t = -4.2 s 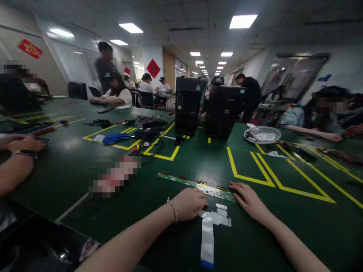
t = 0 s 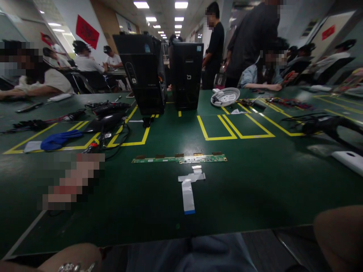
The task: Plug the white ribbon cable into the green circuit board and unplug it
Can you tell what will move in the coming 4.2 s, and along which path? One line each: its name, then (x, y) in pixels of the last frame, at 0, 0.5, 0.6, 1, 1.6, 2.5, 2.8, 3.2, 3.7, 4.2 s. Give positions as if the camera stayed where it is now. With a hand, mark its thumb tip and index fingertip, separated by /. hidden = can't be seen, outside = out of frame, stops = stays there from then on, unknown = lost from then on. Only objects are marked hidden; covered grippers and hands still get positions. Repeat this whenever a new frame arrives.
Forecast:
white ribbon cable: (188, 186) (188, 186) (188, 186) (188, 186) (200, 180) stops

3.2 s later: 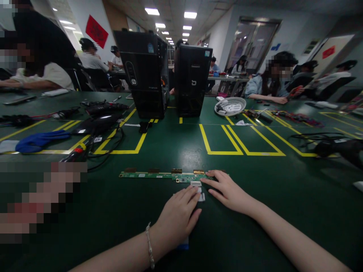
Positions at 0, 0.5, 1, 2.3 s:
white ribbon cable: (199, 194) (198, 194) (197, 194) (189, 196)
long green circuit board: (172, 176) (172, 176) (173, 175) (185, 176)
left hand: (199, 211)/(202, 194) (199, 209)/(201, 191) (200, 210)/(201, 190) (167, 195)/(171, 198)
right hand: (210, 190)/(201, 180) (211, 191)/(201, 180) (211, 192)/(200, 179) (209, 211)/(198, 189)

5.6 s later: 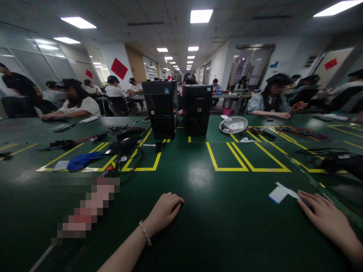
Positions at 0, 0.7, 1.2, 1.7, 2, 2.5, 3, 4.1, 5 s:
white ribbon cable: (282, 191) (197, 210) (197, 211) (198, 210) (199, 211) (198, 210) (198, 216) (209, 216) (208, 215)
long green circuit board: (321, 189) (321, 189) (321, 189) (329, 195) (328, 195) (318, 191) (267, 186) (193, 188) (189, 194)
left hand: (179, 206)/(184, 205) (194, 225)/(202, 214) (194, 226)/(202, 213) (196, 225)/(203, 214) (195, 224)/(203, 214) (193, 223)/(201, 214) (198, 236)/(204, 219) (214, 234)/(218, 216) (212, 235)/(216, 217)
right hand: (300, 202)/(296, 197) (200, 224)/(193, 206) (256, 190)/(254, 182) (324, 199)/(329, 202) (323, 201)/(332, 203) (314, 198)/(322, 200) (280, 207)/(275, 195) (223, 205)/(213, 197) (220, 210)/(211, 201)

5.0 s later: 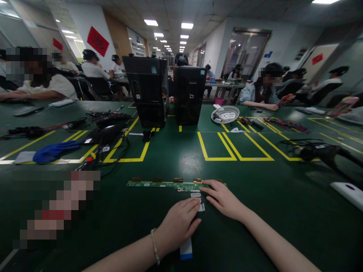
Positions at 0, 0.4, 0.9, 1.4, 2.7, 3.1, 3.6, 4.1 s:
white ribbon cable: (196, 203) (196, 202) (197, 201) (196, 201) (183, 211) (183, 211) (187, 209) (227, 183)
long green circuit board: (176, 185) (174, 186) (175, 185) (175, 186) (177, 185) (178, 184) (183, 184) (234, 172)
left hand: (199, 221)/(204, 204) (199, 219)/(203, 202) (200, 219)/(203, 201) (199, 217)/(202, 201) (172, 199)/(167, 207) (172, 203)/(169, 209) stops
right hand: (207, 197)/(199, 189) (207, 195)/(199, 187) (207, 196)/(199, 188) (208, 198)/(199, 188) (203, 206)/(193, 195) (202, 210)/(193, 196) (207, 216)/(197, 194) (244, 196)/(240, 182)

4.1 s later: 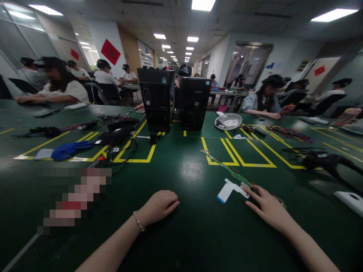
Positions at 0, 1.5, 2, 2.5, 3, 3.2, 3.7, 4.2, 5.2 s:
white ribbon cable: (230, 187) (273, 173) (273, 174) (274, 176) (277, 184) (273, 186) (217, 193) (178, 210) (175, 216)
long green circuit board: (237, 176) (292, 178) (295, 180) (295, 180) (295, 180) (295, 180) (295, 180) (295, 180) (290, 182)
left hand: (177, 203)/(174, 208) (177, 203)/(174, 207) (177, 203)/(174, 207) (177, 203)/(174, 207) (177, 203)/(175, 207) (177, 203)/(174, 208) (177, 202)/(174, 207) (175, 201)/(175, 204) (182, 208)/(184, 210)
right hand: (246, 201)/(242, 186) (284, 182)/(290, 183) (284, 182)/(290, 184) (285, 181)/(291, 185) (285, 184)/(291, 184) (280, 185)/(283, 183) (226, 204)/(221, 188) (202, 213)/(195, 191) (290, 192)/(299, 190)

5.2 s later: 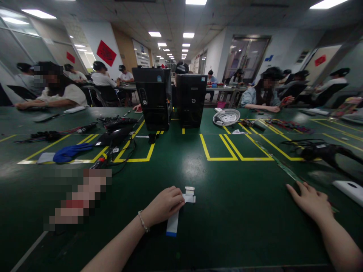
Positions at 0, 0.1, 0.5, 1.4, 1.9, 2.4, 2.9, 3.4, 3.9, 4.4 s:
white ribbon cable: (175, 212) (175, 212) (189, 197) (192, 209) (193, 207) (193, 206) (192, 204) (191, 202) stops
long green circuit board: (289, 174) (281, 171) (231, 172) (182, 178) (183, 178) (180, 180) stops
left hand: (181, 204)/(183, 205) (184, 207)/(189, 204) (192, 215)/(199, 203) (202, 206)/(208, 197) (202, 212)/(206, 198) (203, 212)/(206, 197) (201, 210)/(204, 195) (200, 208)/(204, 193) (200, 204)/(204, 193) (199, 203)/(204, 192)
right hand: (288, 184)/(297, 182) (287, 188)/(293, 182) (255, 191)/(249, 179) (215, 189)/(206, 182) (211, 190)/(204, 182) (210, 194)/(201, 183) stops

